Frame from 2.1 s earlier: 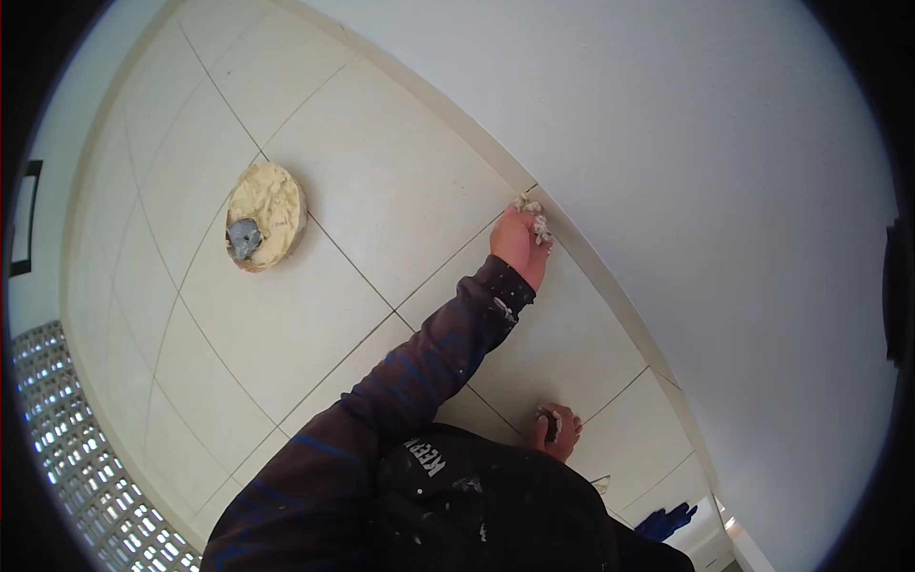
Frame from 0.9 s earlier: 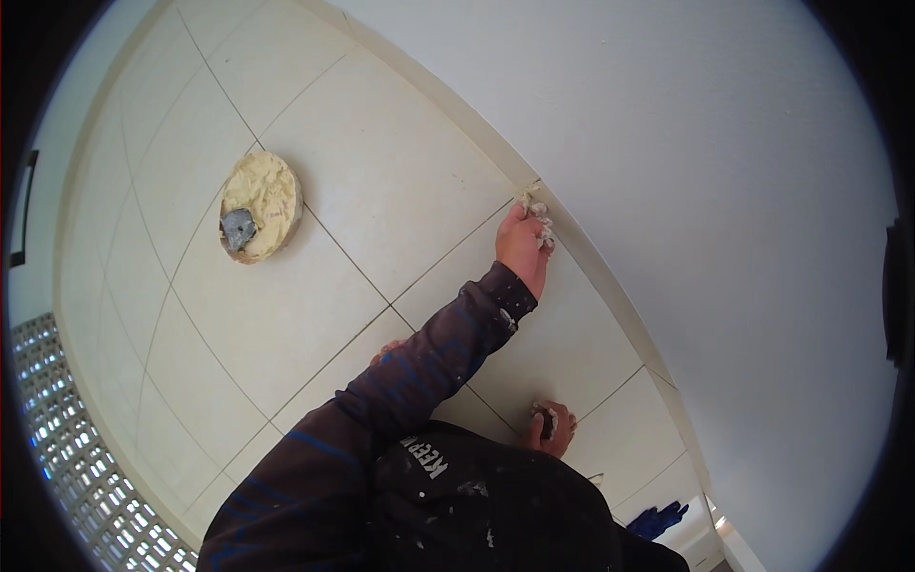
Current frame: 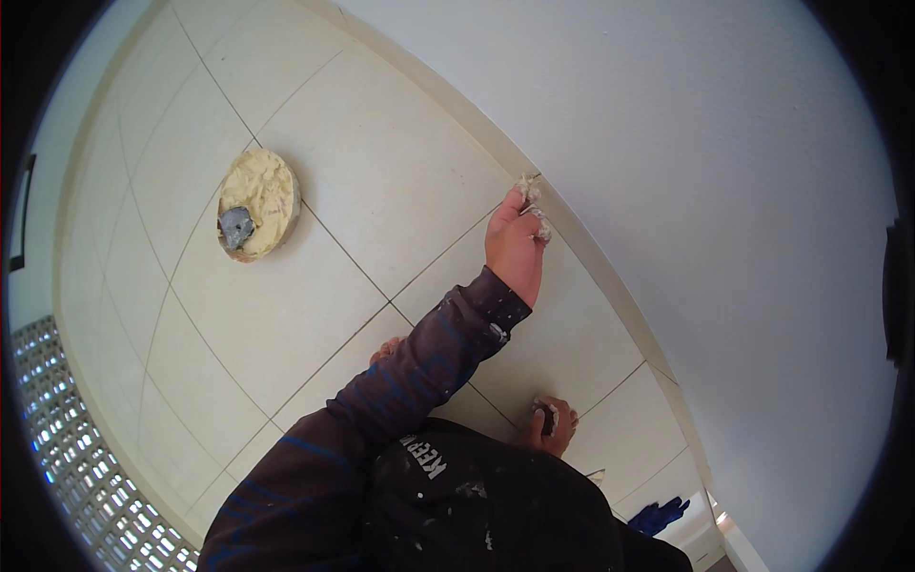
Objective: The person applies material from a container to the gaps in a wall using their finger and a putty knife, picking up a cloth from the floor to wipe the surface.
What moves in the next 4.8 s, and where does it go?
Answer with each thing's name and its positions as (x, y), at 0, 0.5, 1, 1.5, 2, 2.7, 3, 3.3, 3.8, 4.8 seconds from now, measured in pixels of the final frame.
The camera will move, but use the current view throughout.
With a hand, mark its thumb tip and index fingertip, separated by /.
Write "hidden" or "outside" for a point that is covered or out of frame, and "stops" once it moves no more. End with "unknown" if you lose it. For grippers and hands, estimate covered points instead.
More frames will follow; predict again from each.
small putty-covered cloth: (532, 200) (523, 199) (509, 210) (536, 193) (518, 200) (522, 199) (519, 199) (511, 200) stops
left hand: (535, 221)/(531, 179) (560, 233)/(522, 175) (532, 237)/(511, 188) (543, 212)/(548, 186) (534, 238)/(538, 192) (541, 241)/(537, 181) (534, 236)/(526, 181) (525, 233)/(520, 186) (516, 219)/(519, 192) (529, 228)/(515, 182)

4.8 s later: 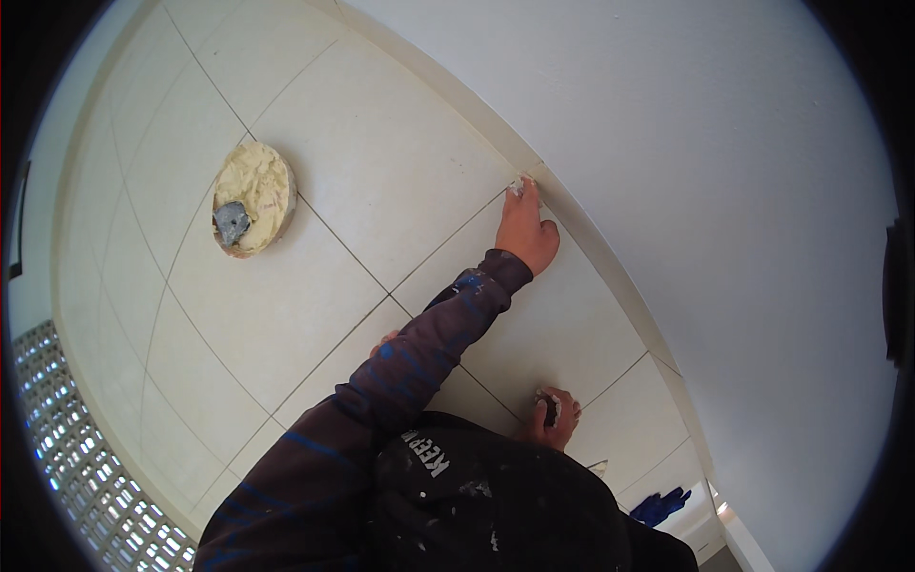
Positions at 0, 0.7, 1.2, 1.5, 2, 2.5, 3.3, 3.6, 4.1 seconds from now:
round container of cream putty: (254, 199) (254, 199) (254, 199) (263, 193) (343, 282) (334, 281) (334, 291) stops
small putty-covered cloth: (518, 187) (524, 192) (263, 216) (266, 232) (323, 301) (348, 268) (350, 275) (390, 275) (460, 275)
left hand: (536, 219)/(521, 172) (533, 230)/(527, 186) (300, 224)/(279, 198) (290, 240)/(286, 233) (371, 326)/(348, 312) (399, 275)/(376, 266) (392, 278)/(376, 273) (393, 277)/(372, 274) (482, 288)/(464, 273)
right hand: (541, 404)/(545, 393) (544, 403)/(549, 392) (554, 404)/(554, 395) (578, 436)/(580, 428) (587, 433)/(596, 424) (560, 430)/(567, 413) (580, 444)/(588, 431) (585, 444)/(592, 433) (590, 456)/(593, 448)

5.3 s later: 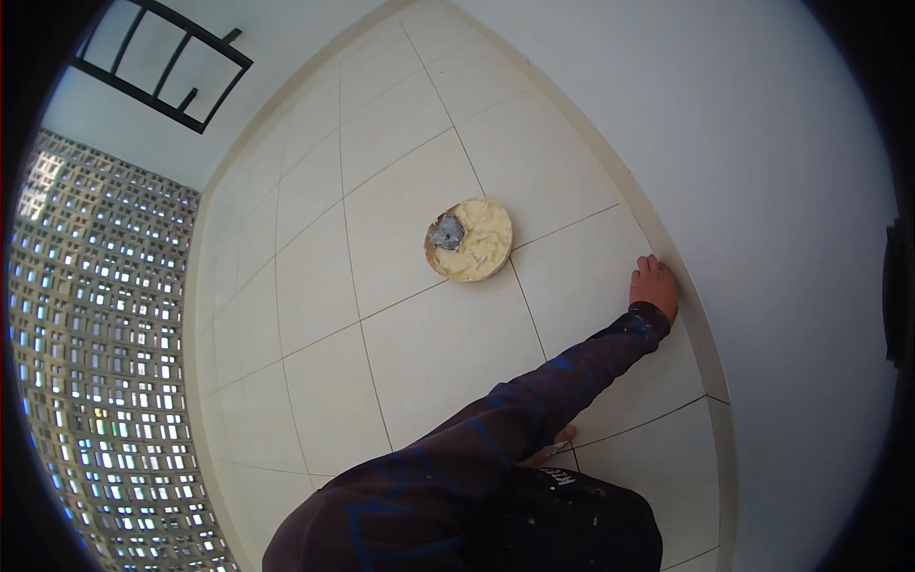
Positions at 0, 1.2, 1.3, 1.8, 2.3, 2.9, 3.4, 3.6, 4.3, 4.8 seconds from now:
small putty-covered cloth: hidden (632, 254) (644, 278) (630, 250) (615, 223) (639, 299) (656, 319) (593, 224) (634, 274) (671, 358)
left hand: (661, 287)/(657, 273) (637, 281)/(637, 249) (647, 310)/(651, 278) (583, 201)/(589, 183) (619, 251)/(625, 222) (644, 328)/(653, 293) (656, 343)/(665, 311) (605, 248)/(607, 218) (637, 304)/(651, 274) (668, 390)/(681, 358)

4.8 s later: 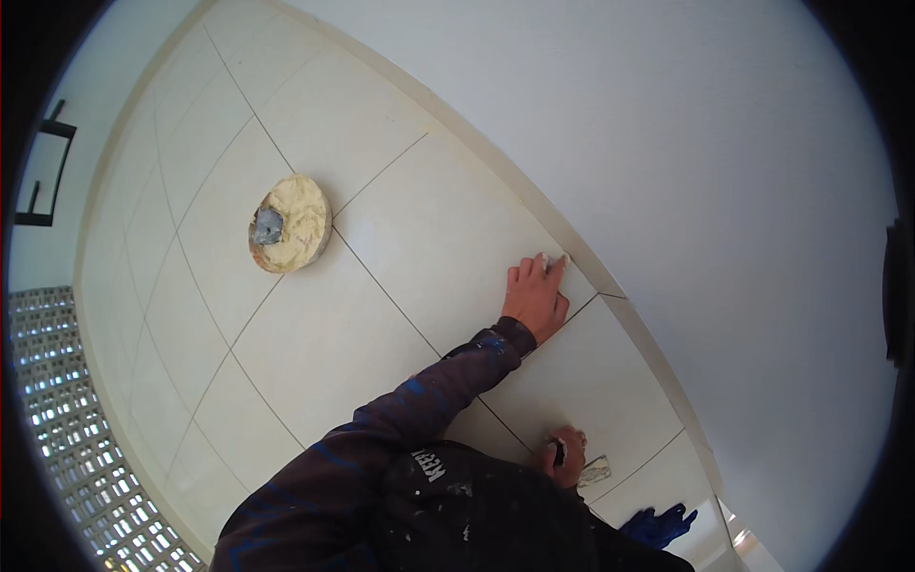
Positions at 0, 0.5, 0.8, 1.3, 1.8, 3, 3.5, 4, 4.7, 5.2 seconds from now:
small putty-covered cloth: (546, 263) (510, 209) (569, 281) (571, 280) (572, 280) (588, 307) (577, 286) (570, 276) (389, 127) (466, 182)
left hand: (556, 297)/(558, 259) (528, 238)/(514, 202) (577, 315)/(575, 276) (501, 200)/(491, 185) (580, 316)/(571, 274) (594, 347)/(592, 299) (582, 320)/(577, 280) (571, 311)/(584, 288) (413, 146)/(403, 119) (484, 211)/(488, 177)

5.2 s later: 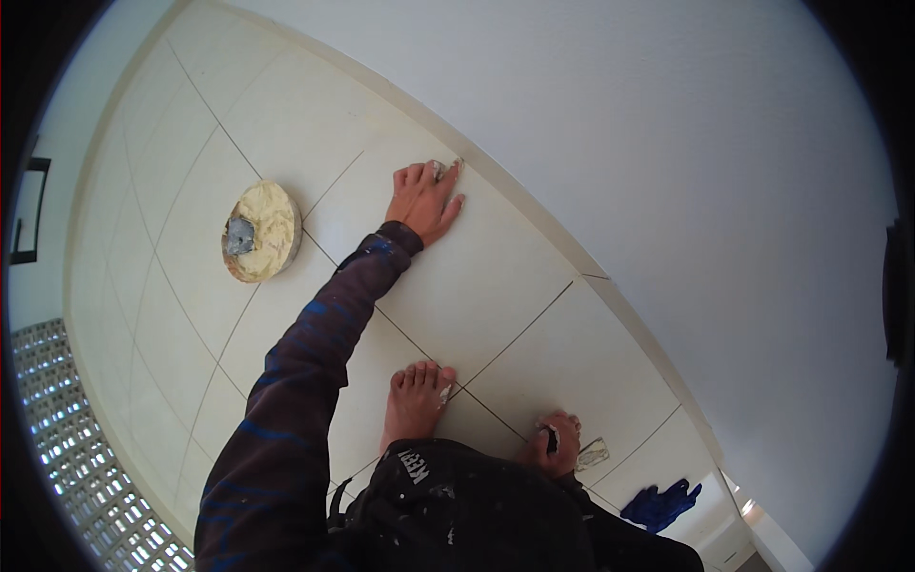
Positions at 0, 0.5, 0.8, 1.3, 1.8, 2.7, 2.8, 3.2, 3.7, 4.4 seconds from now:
small putty-covered cloth: (437, 170) (554, 271) (575, 298) (580, 284) (586, 287) (591, 302) (592, 308) (544, 285) (286, 272) (241, 291)
left hand: (458, 199)/(460, 164) (564, 303)/(563, 265) (590, 334)/(593, 299) (584, 298)/(588, 290) (608, 332)/(601, 295) (600, 324)/(603, 304) (597, 329)/(600, 305) (553, 304)/(557, 286) (298, 277)/(293, 263) (247, 287)/(237, 279)
right hand: (542, 435)/(543, 423) (541, 434)/(542, 422) (542, 434)/(543, 423) (540, 433)/(541, 422) (542, 434)/(543, 422) (545, 432)/(544, 424) (544, 433)/(544, 422) (579, 372)/(578, 354) (556, 308)/(580, 278) (563, 309)/(582, 277)

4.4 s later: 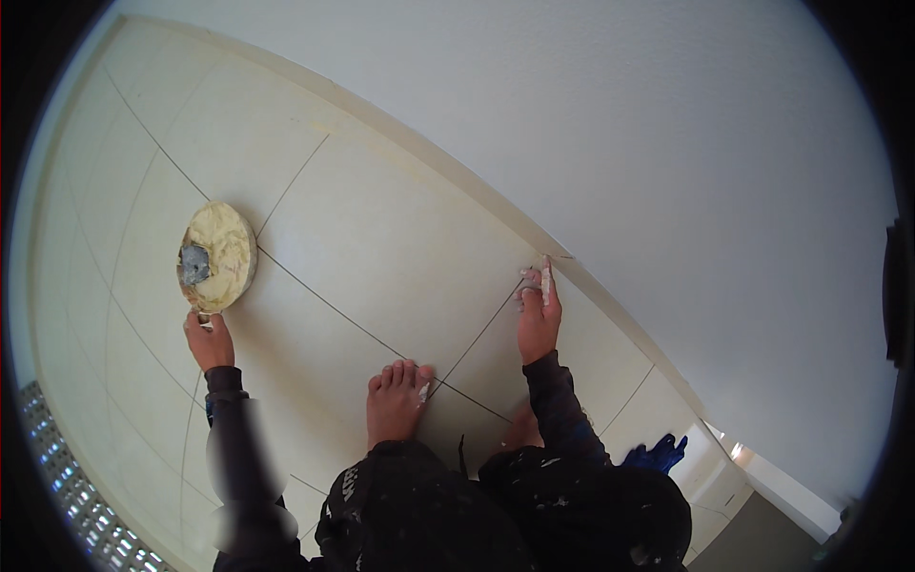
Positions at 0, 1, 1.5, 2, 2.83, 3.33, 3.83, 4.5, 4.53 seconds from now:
small putty-covered cloth: (204, 319) (202, 288) (206, 288) (322, 274) (561, 269) (538, 272) (555, 268) stops
left hand: (210, 314)/(198, 308) (218, 284)/(220, 291) (223, 283)/(226, 294) (304, 270)/(327, 263) (556, 282)/(567, 262) (541, 287)/(546, 269) (552, 288)/(561, 266) (564, 290)/(571, 267) (564, 293)/(572, 269)
right hand: (529, 291)/(544, 257) (538, 387)/(537, 370) (540, 389)/(541, 374) stops

